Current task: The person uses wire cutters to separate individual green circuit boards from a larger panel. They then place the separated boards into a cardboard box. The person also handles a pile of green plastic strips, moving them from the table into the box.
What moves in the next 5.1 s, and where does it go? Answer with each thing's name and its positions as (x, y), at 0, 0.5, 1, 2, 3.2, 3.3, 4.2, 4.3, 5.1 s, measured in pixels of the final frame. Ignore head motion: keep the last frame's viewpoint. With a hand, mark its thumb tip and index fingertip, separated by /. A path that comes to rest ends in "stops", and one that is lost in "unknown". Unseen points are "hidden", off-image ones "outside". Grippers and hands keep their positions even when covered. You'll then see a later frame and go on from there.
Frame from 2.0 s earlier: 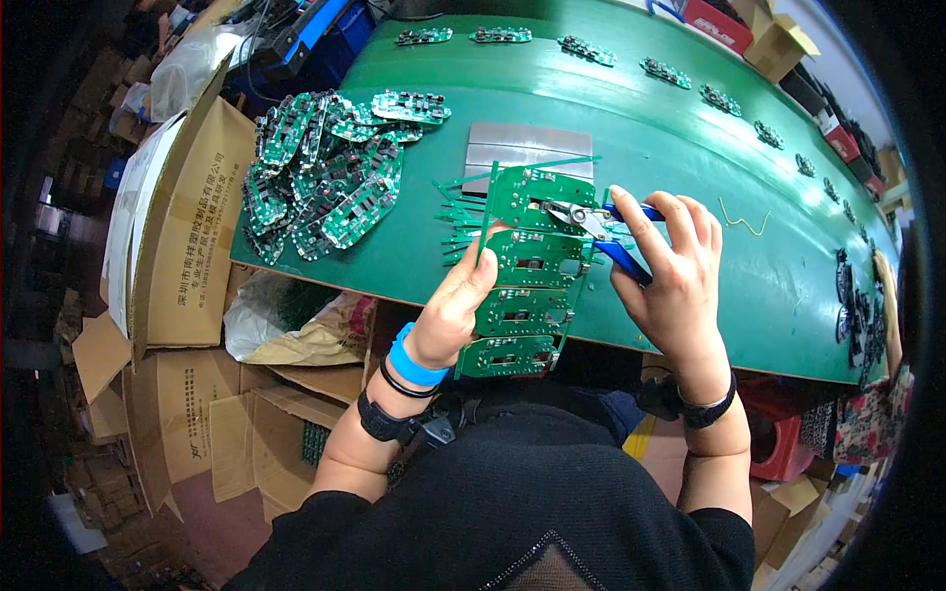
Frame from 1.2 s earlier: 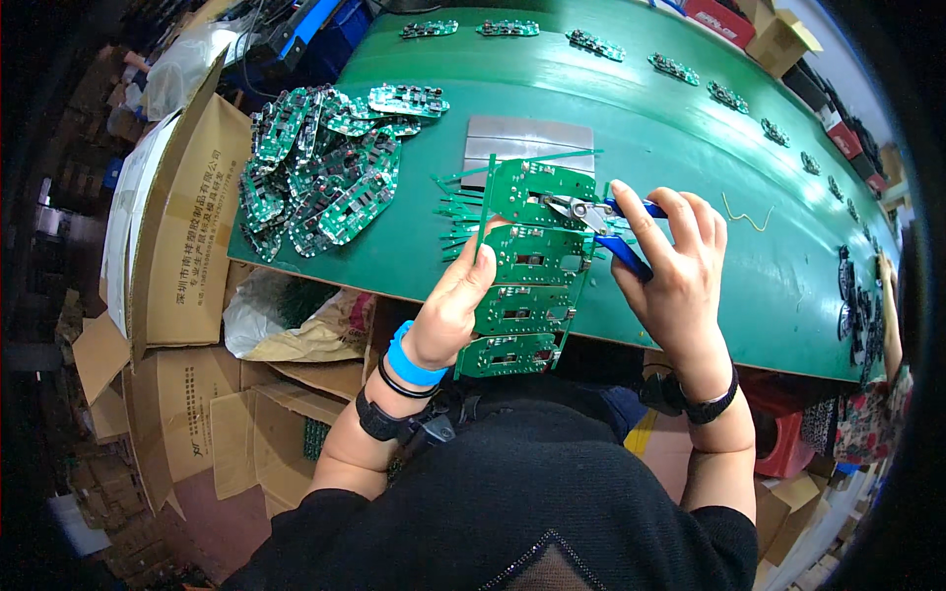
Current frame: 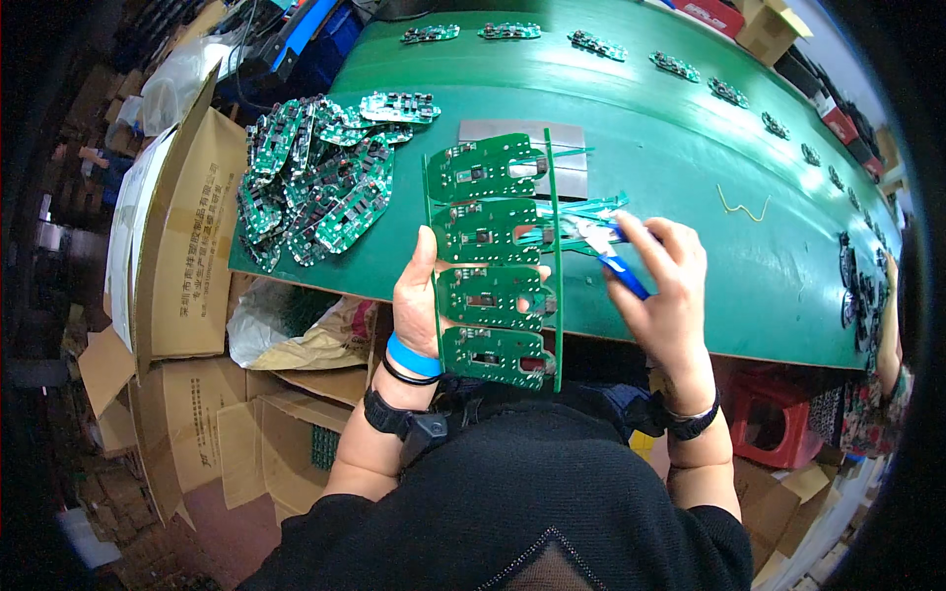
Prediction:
green circuit board panel: (492, 263) (515, 255) (515, 251) (512, 250) (507, 248) (494, 250) (493, 224) (494, 223) (495, 213)
blue-handled wire cutters: (606, 247) (570, 250) (569, 247) (565, 247) (568, 246) (592, 236) (585, 259) (564, 269) (554, 261)
left hand: (422, 222)/(505, 207) (456, 222)/(516, 206) (454, 218)/(512, 200) (454, 219)/(504, 195) (442, 216)/(502, 203) (429, 216)/(503, 208) (418, 189)/(499, 181) (421, 185)/(499, 176) (427, 176)/(488, 163)
right hand: (621, 277)/(626, 216) (598, 287)/(593, 215) (596, 286)/(589, 214) (591, 286)/(584, 213) (588, 281)/(585, 219) (600, 272)/(604, 213) (612, 288)/(609, 219) (594, 303)/(581, 229) unknown

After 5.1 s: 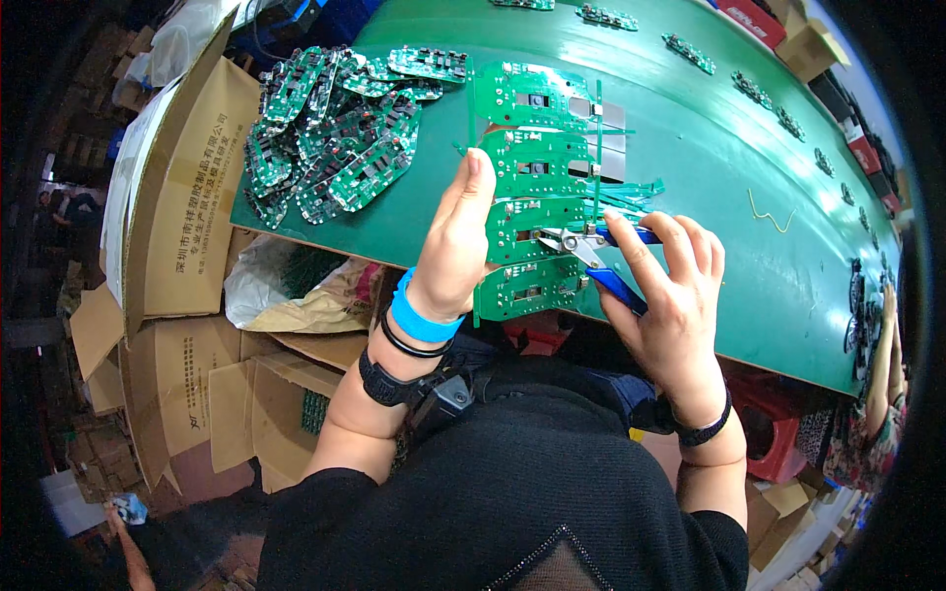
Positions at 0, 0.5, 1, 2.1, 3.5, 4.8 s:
green circuit board panel: (537, 195) (533, 192) (526, 188) (515, 172) (488, 148) (551, 234)
blue-handled wire cutters: (590, 254) (585, 247) (582, 245) (627, 248) (562, 259) (697, 241)
left hand: (467, 145)/(534, 139) (467, 141)/(533, 134) (456, 140)/(529, 138) (440, 125)/(523, 124) (407, 109)/(495, 106) (489, 169)/(576, 181)

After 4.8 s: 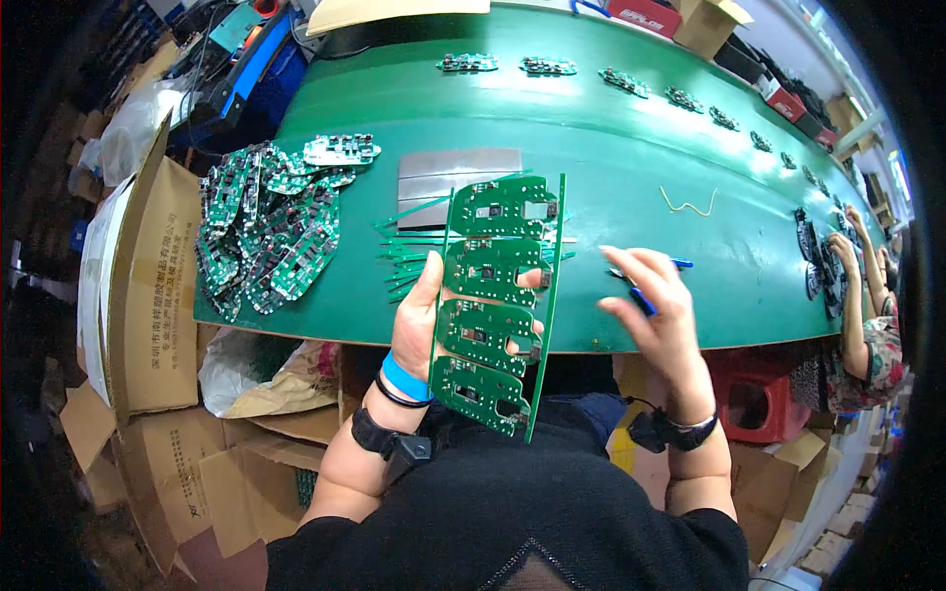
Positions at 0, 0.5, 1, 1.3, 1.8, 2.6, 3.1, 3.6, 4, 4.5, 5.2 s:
green circuit board panel: (495, 301) (447, 298) (392, 126) (428, 129) (447, 128) (450, 144) (463, 143) (468, 147) (457, 135) (437, 136) (402, 152)
yellow rubber band: (689, 205) (689, 205) (689, 205) (679, 203) (476, 264) stops
thin green edge strip: (418, 208) (418, 208) (418, 208) (418, 208) (445, 194) hidden hidden hidden hidden hidden hidden
left hand: (428, 249)/(512, 245) (384, 251)/(474, 235) (386, 111)/(394, 86) (427, 124)/(420, 120) (452, 121)/(449, 102) (463, 125)/(466, 103) (461, 130)/(462, 112) (457, 143)/(460, 127) (470, 108)/(463, 86) (442, 104)/(438, 111) (418, 74)/(434, 115)
right hand: (605, 308)/(612, 252) (531, 257)/(530, 252) (526, 250)/(529, 247) (688, 199)/(688, 194) (513, 216)/(489, 199) (504, 128)/(482, 93) (506, 129)/(484, 102) (504, 140)/(482, 116) (494, 111)/(477, 80) (520, 152)/(522, 154) (476, 132)/(465, 113)

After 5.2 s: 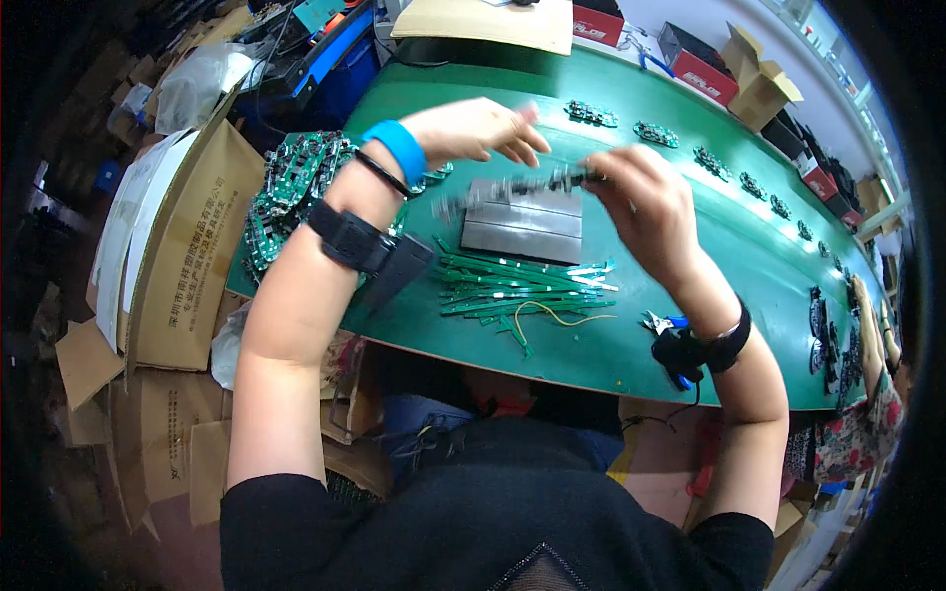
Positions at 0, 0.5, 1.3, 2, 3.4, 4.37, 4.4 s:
notched green edge strip: (522, 225) (522, 225) (522, 225) (522, 225) (522, 225) (522, 225) (508, 199)
small green circuit board: hidden hidden (510, 125) (534, 101) (480, 86) stops
small green circuit board: hidden hidden (469, 141) (514, 120) (418, 64) (415, 80) (415, 80)
pair of small green circuit boards: hidden hidden (593, 164) (680, 264) (674, 265) (447, 113) (420, 113)
left hand: (547, 113)/(540, 154) (514, 158)/(510, 152) (501, 92)/(489, 103) (518, 83)/(504, 86) (405, 62)/(402, 56) (454, 144)/(455, 102) (431, 138)/(428, 99)
right hand: (595, 189)/(590, 167) (558, 167)/(562, 154) (590, 135)/(584, 141) (680, 244)/(676, 238) (679, 228)/(669, 229) (591, 212)/(582, 191) (589, 216)/(579, 198)

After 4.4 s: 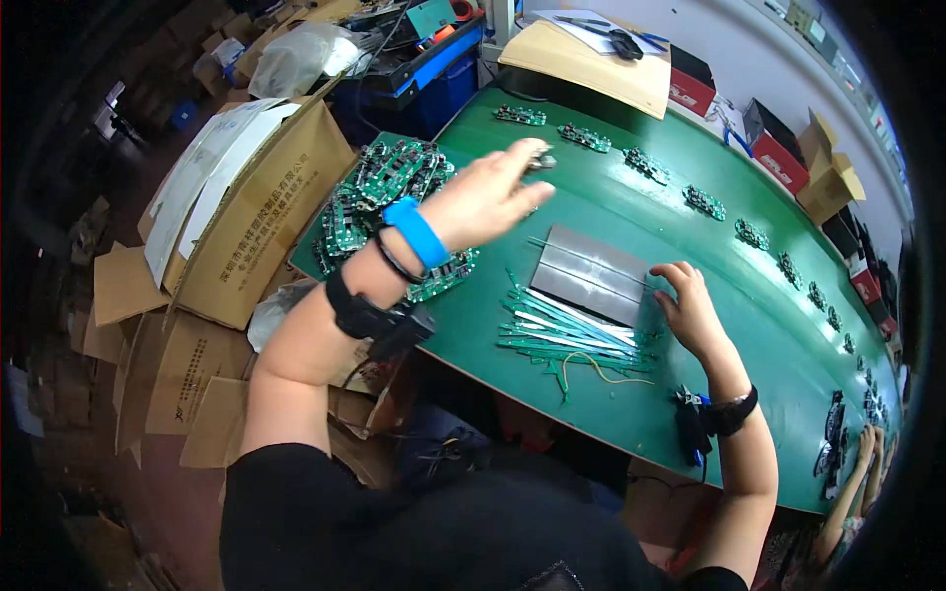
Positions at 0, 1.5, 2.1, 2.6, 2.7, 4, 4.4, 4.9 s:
yellow rubber band: (596, 365) hidden (550, 387) hidden hidden hidden hidden hidden
bunch of green plastic strips: (573, 331) (546, 350) (539, 357) (523, 380) (519, 387) (287, 354) hidden hidden
notched green edge strip: (594, 262) (486, 311) (486, 311) (458, 350) (446, 363) (232, 364) hidden hidden
pair of small green circuit boards: (540, 161) (464, 231) stops
left hand: (544, 188)/(547, 148) (526, 406)/(541, 401) (524, 377)/(545, 371) (516, 367)/(545, 361) (514, 366)/(546, 365) (263, 349)/(286, 339) (321, 301)/(331, 304) (361, 183)/(342, 169)
right hand: (662, 294)/(658, 275) (553, 364)/(578, 314) (567, 350)/(585, 312) (533, 397)/(524, 360) (533, 405)/(520, 370) (291, 370)/(273, 358) (343, 399)/(341, 393) (520, 233)/(518, 214)

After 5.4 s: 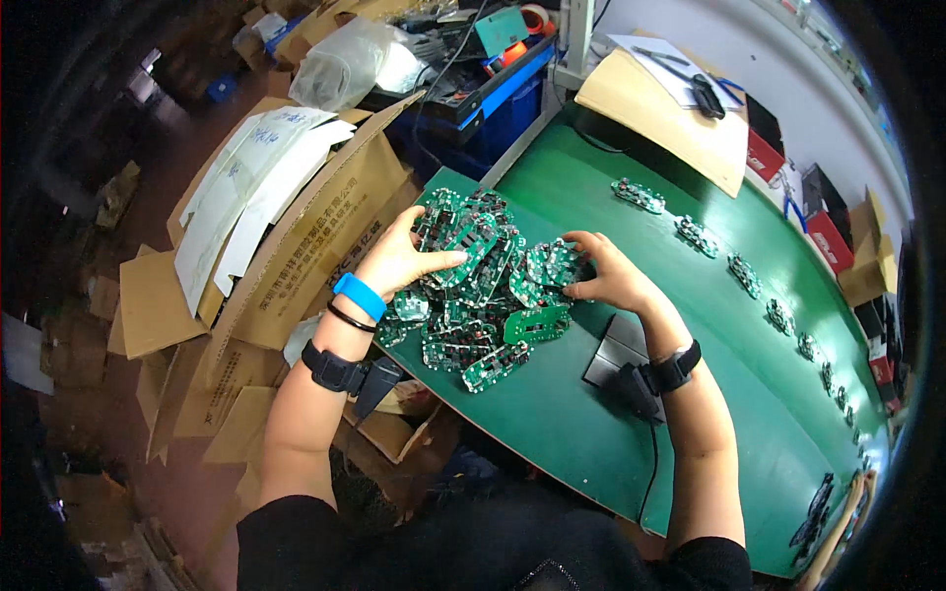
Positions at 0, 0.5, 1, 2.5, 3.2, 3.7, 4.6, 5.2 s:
handful of green circuit boards: (491, 254) (493, 262) (494, 267) (472, 261) (464, 219) (211, 377) (189, 380) (272, 388)
left hand: (463, 259)/(437, 215) (471, 265)/(466, 233) (457, 256)/(453, 229) (449, 265)/(452, 240) (490, 241)/(488, 212) (215, 402)/(227, 350) (179, 374)/(190, 376) (289, 373)/(269, 376)
right hand: (570, 290)/(566, 237) (591, 301)/(591, 272) (557, 276)/(555, 278) (498, 257)/(502, 241) (493, 268)/(506, 172) (224, 451)/(235, 265) (259, 423)/(248, 412) (289, 452)/(274, 439)

